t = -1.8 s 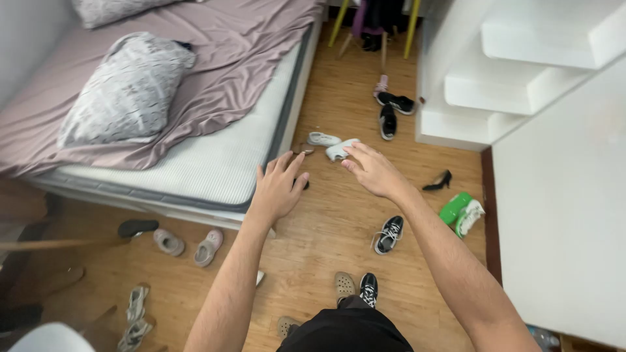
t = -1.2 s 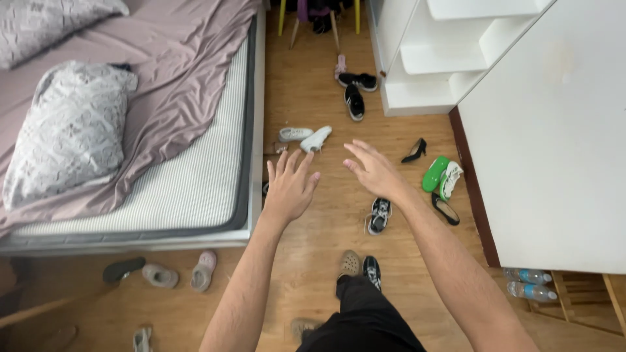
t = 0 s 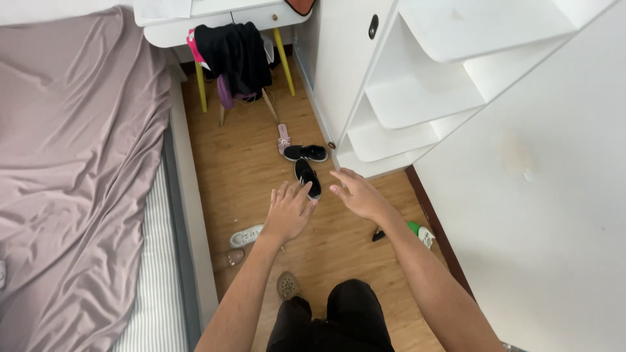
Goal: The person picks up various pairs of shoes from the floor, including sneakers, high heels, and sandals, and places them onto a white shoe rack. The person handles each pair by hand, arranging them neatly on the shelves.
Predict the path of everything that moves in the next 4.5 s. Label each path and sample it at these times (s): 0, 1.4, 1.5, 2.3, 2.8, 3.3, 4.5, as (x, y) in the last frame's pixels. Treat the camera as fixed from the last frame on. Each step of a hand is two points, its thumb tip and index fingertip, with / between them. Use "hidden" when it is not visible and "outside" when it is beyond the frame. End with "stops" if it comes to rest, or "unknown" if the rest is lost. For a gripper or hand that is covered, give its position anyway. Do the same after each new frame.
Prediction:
black sneaker with white stripes: (307, 177) (312, 175) (312, 176) (305, 118) outside outside outside
left hand: (316, 203)/(308, 183) (317, 197)/(316, 193) (319, 197)/(316, 193) (314, 142)/(291, 139) (410, 35)/outside outside outside
right hand: (331, 187)/(333, 171) (327, 196)/(327, 193) (327, 193)/(326, 190) (326, 150)/(328, 140) (422, 61)/(432, 42) outside outside

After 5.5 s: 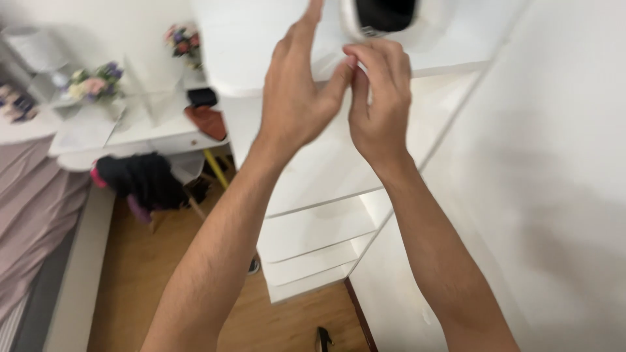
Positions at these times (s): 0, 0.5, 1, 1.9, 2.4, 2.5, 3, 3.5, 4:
black sneaker with white stripes: (254, 265) (254, 265) (254, 265) (252, 274) (258, 276) (260, 278) (239, 279) (184, 230) (165, 103)
left hand: (349, 65)/outside (116, 209)/(85, 171) (140, 264)/(135, 251) (230, 276)/(226, 270) (232, 277)/(228, 271) (231, 279)/(228, 273) (222, 285)/(214, 283) (153, 243)/(154, 237) (94, 169)/(121, 142)
right hand: (357, 66)/(347, 48) (138, 208)/(118, 195) (171, 262)/(172, 253) (244, 273)/(245, 265) (260, 280)/(258, 276) (263, 280)/(262, 277) (237, 277)/(237, 276) (160, 250)/(159, 244) (146, 199)/(124, 178)

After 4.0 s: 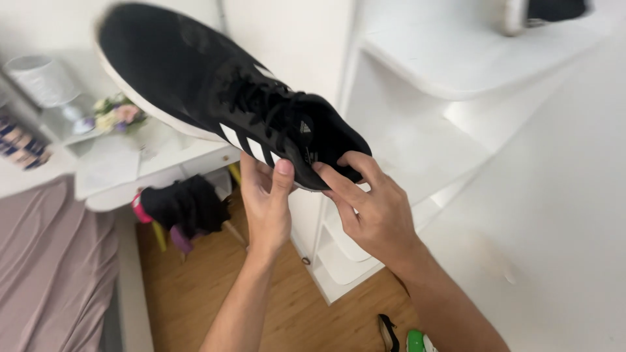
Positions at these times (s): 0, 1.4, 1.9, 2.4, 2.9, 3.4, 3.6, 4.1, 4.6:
black sneaker with white stripes: (546, 13) outside outside outside hidden hidden hidden hidden hidden
black sneaker with white stripes: (235, 98) outside outside outside hidden hidden hidden hidden hidden
left hand: (284, 161)/(269, 131) outside outside outside (595, 118)/(604, 76) outside/(580, 326) outside outside outside
right hand: (329, 189)/(318, 166) outside outside outside (596, 95)/(618, 65) (604, 339)/(593, 317) outside outside outside

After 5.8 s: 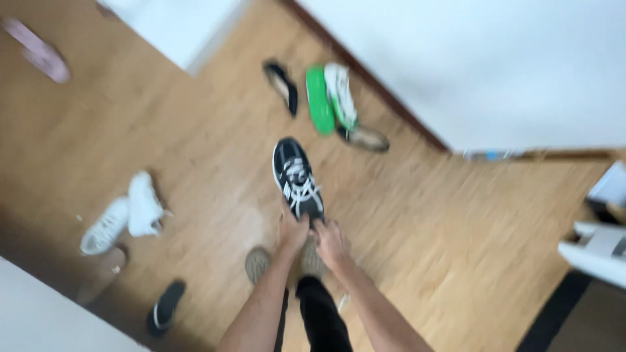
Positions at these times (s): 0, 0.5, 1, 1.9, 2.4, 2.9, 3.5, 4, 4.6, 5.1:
black sneaker with white laces: (298, 182) (207, 84) hidden hidden hidden hidden hidden hidden hidden hidden
left hand: (304, 214)/(280, 193) (232, 172)/(154, 121) unknown
right hand: (312, 232)/(316, 226) (263, 209)/(259, 186) unknown

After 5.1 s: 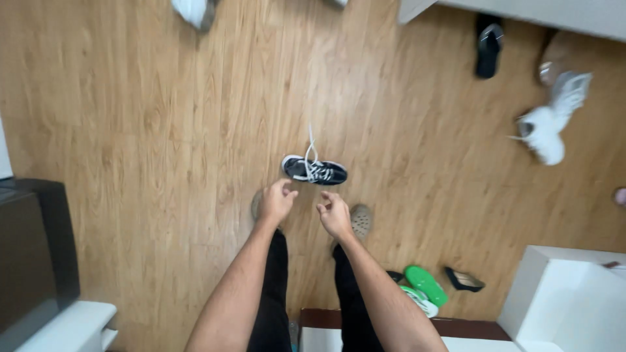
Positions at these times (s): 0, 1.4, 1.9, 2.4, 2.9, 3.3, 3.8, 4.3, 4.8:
black sneaker with white laces: (314, 171) (353, 256) outside hidden hidden hidden hidden hidden hidden
left hand: (295, 194)/(289, 183) (327, 267)/(326, 247) outside unknown
right hand: (319, 205)/(323, 193) (320, 291)/(344, 271) outside unknown

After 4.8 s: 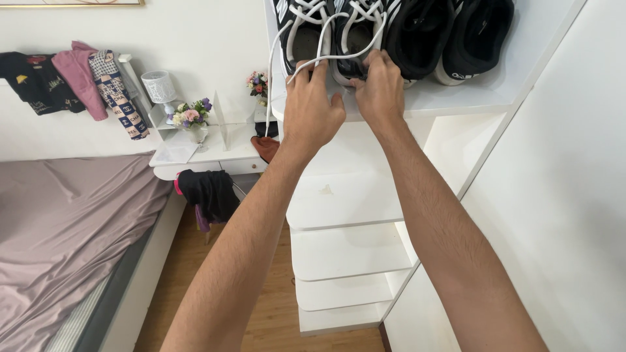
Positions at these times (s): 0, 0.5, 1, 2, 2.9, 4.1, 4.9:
black sneaker with white laces: (358, 35) (361, 48) hidden hidden hidden hidden hidden
white sneaker: outside outside outside outside outside (169, 316) (343, 214)
left hand: (334, 100)/(320, 61) (338, 113)/(326, 79) (217, 236)/(206, 217) outside outside (162, 347)/(162, 343) (324, 246)/(325, 235)
right hand: (355, 82)/(364, 69) (364, 94)/(375, 68) (212, 214)/(212, 210) outside outside outside (338, 275)/(344, 263)

